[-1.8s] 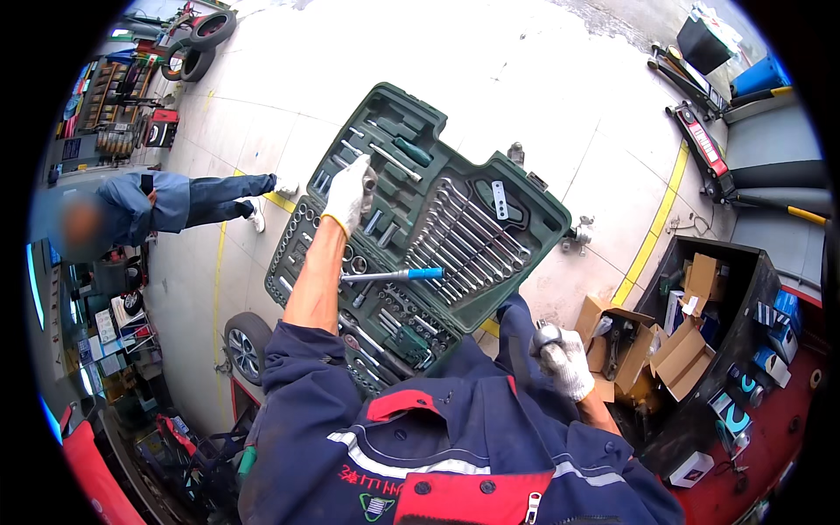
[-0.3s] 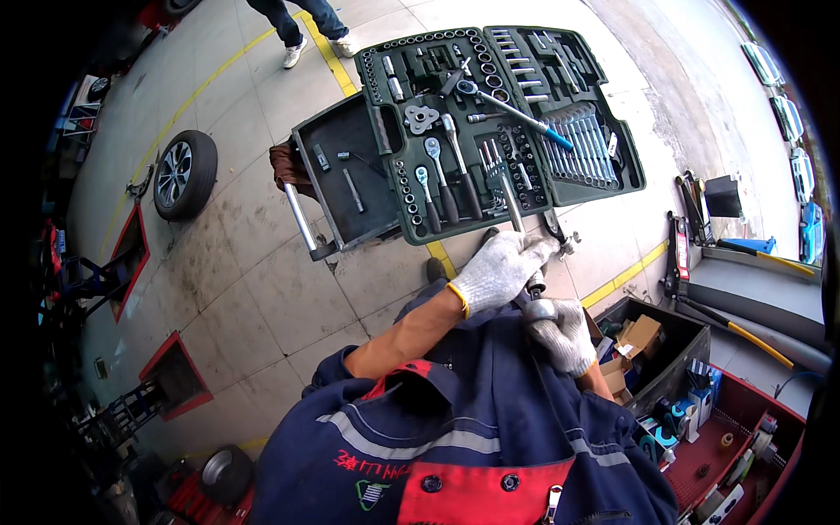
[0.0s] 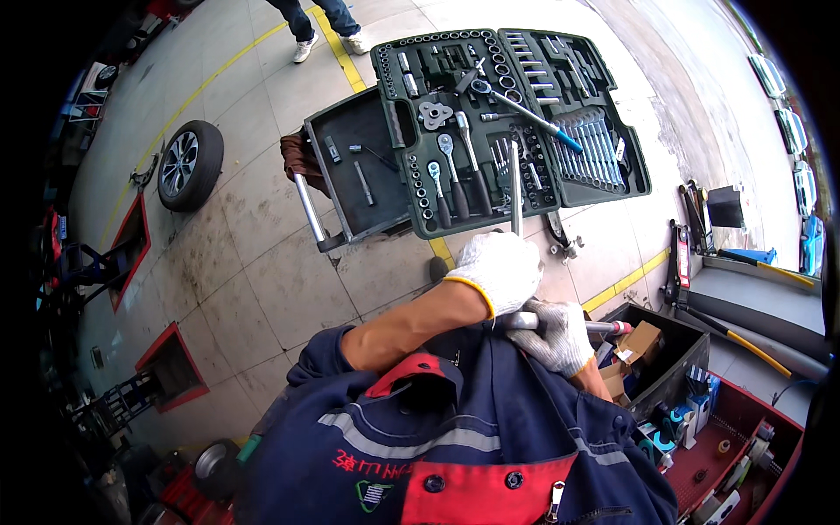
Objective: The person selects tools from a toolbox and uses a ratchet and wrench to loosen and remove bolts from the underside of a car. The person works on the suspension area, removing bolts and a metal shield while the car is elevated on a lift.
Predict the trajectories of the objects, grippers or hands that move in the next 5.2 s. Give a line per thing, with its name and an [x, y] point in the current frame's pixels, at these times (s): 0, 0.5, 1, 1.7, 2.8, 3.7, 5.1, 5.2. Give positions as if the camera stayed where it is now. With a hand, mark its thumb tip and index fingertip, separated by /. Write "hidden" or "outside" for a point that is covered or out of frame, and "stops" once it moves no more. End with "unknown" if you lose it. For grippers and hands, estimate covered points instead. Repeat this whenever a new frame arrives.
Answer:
long ratchet wrench with red handle: [577, 325] hidden hidden [624, 314] hidden hidden [98, 343] [86, 338]
long chrome extension bar: [516, 203] [519, 238] [502, 266] [537, 277] [553, 275] [242, 346] [82, 388] [76, 388]
deep chrome socket: hidden [459, 175] [447, 195] hidden [421, 215] [205, 329] [70, 390] [64, 391]
left hand: [539, 269]/[517, 265] [446, 171]/[460, 175] [439, 169]/[454, 168] [491, 194]/[502, 202] [413, 214]/[412, 205] [198, 326]/[203, 320] [85, 389]/[84, 380] [79, 388]/[78, 380]
right hand: [514, 334]/[519, 320] [564, 305]/[550, 315] [550, 333]/[544, 337] [576, 326]/[574, 322] [602, 319]/[593, 321] [272, 366]/[287, 368] [103, 302]/[102, 295] [88, 296]/[87, 288]

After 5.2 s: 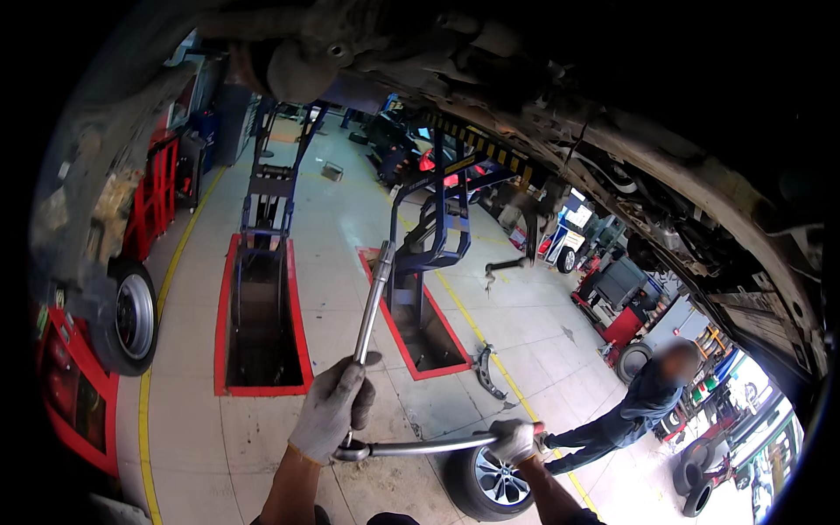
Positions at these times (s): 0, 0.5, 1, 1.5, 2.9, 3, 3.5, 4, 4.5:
long ratchet wrench with red handle: [440, 445] [513, 251] [555, 187] [523, 172] outside outside hidden hidden hidden
long chrome extension bar: [365, 335] [460, 147] [496, 88] [494, 89] [512, 490] outside outside hidden hidden
deep chrome socket: [387, 253] [489, 68] [530, 18] [528, 22] [531, 474] [565, 522] hidden hidden hidden
left hand: [362, 371]/[376, 363] [452, 188]/[453, 174] [491, 106]/[494, 99] [495, 104]/[491, 90] [522, 480]/[525, 490] outside unknown
right hand: [481, 435]/[494, 438] [569, 272]/[582, 281] [599, 224]/[612, 233] [550, 195]/[556, 197] outside outside outside unknown

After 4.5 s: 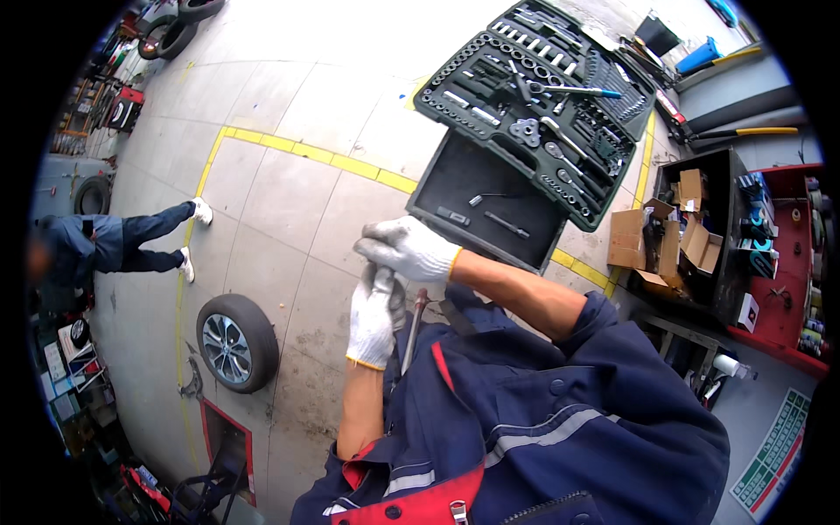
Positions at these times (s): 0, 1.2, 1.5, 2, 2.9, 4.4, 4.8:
long ratchet wrench with red handle: [412, 341] [437, 313] [430, 314] [427, 324] [414, 338] [348, 503] [281, 518]
long chrome extension bar: [374, 295] [369, 309] [362, 314] [364, 324] [369, 335] [283, 495] outside
deep chrome socket: [371, 256] [574, 205] [579, 201] [574, 191] hidden hidden hidden
short chrome socket: hidden hidden hidden hidden [557, 168] [240, 494] outside
left hand: [383, 262]/[392, 267] [341, 253]/[362, 258] [327, 265]/[346, 264] [323, 274]/[344, 272] [325, 280]/[348, 278] outside outside
right hand: [361, 247]/[366, 246] [574, 213]/[575, 202] [578, 204]/[580, 191] [576, 194]/[577, 187] [552, 169]/[547, 163] [345, 456]/[336, 461] [248, 464]/[240, 457]

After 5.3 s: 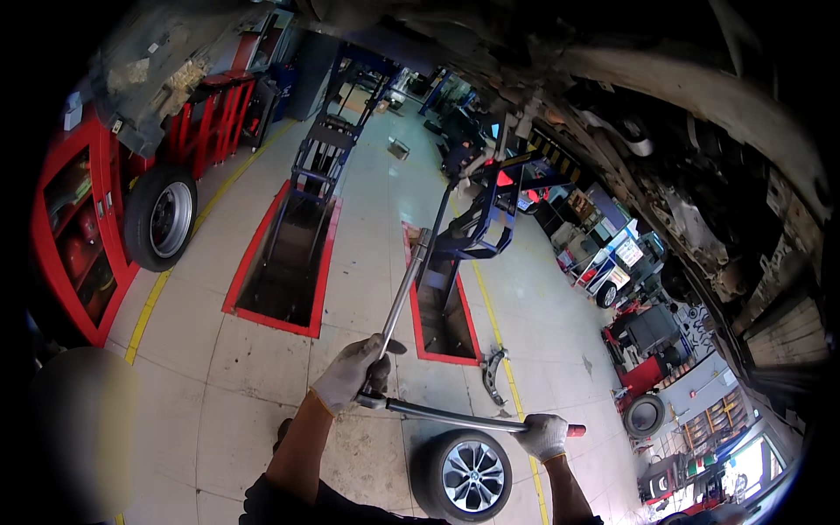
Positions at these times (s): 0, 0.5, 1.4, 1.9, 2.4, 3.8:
long ratchet wrench with red handle: [466, 420] [522, 231] [569, 153] [561, 150] [580, 150] [594, 162]
long chrome extension bar: [396, 310] [476, 98] [521, 44] stops
short chrome socket: [424, 238] [507, 39] outside outside outside hidden
left hand: [380, 337]/[397, 348] [449, 129]/[462, 138] [513, 55]/[519, 63] [514, 54]/[517, 62] [512, 52]/[525, 65] [521, 33]/[516, 52]
right hand: [508, 428]/[526, 430] [592, 291]/[601, 290] [619, 219]/[633, 220] [605, 210]/[622, 213] [697, 291]/[712, 292] [655, 255]/[675, 264]

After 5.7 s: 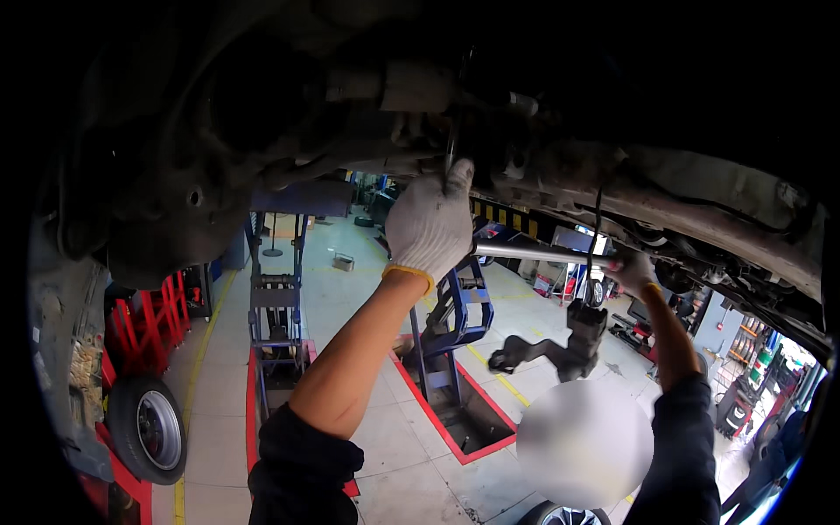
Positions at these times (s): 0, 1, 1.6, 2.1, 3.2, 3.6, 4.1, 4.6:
long ratchet wrench with red handle: [545, 255] [568, 280] [623, 342] [584, 393] [623, 453] [669, 433] [653, 374] [630, 348]
long chrome extension bar: [453, 151] [458, 140] [451, 140] [414, 247] [609, 413] [674, 397] [691, 314] [662, 276]
short chrome socket: hidden hidden hidden [425, 166] [629, 397] [697, 375] [705, 276] [663, 242]
left hand: [464, 161]/[454, 208] [462, 154]/[466, 191] [452, 144]/[464, 183] [413, 288]/[423, 306] [601, 413]/[599, 423] [655, 403]/[655, 412] [668, 328]/[670, 334] [650, 292]/[651, 298]
right hand: [609, 271]/[617, 264] [656, 313]/[665, 309] [781, 394]/[786, 406] [689, 398]/[694, 399] [675, 488]/[678, 492] [692, 473]/[696, 471] [647, 428]/[644, 419] [588, 388]/[585, 383]

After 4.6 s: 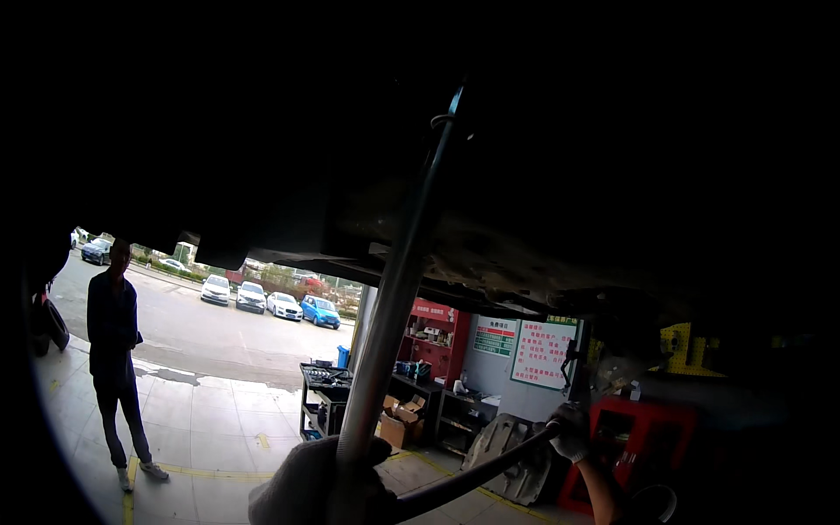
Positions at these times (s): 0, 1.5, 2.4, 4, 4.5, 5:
long ratchet wrench with red handle: [479, 474] [367, 311] [453, 336] hidden [610, 372] [539, 468]
long chrome extension bar: [391, 308] [542, 120] hidden hidden hidden outside
left hand: [349, 456]/[381, 448] [507, 253]/[540, 186] [450, 155]/[373, 123] [496, 136]/[474, 196] [464, 155]/[456, 222] [474, 498]/[463, 512]
right hand: [547, 426]/[552, 424] [320, 325]/[329, 314] [470, 361]/[477, 356] unknown

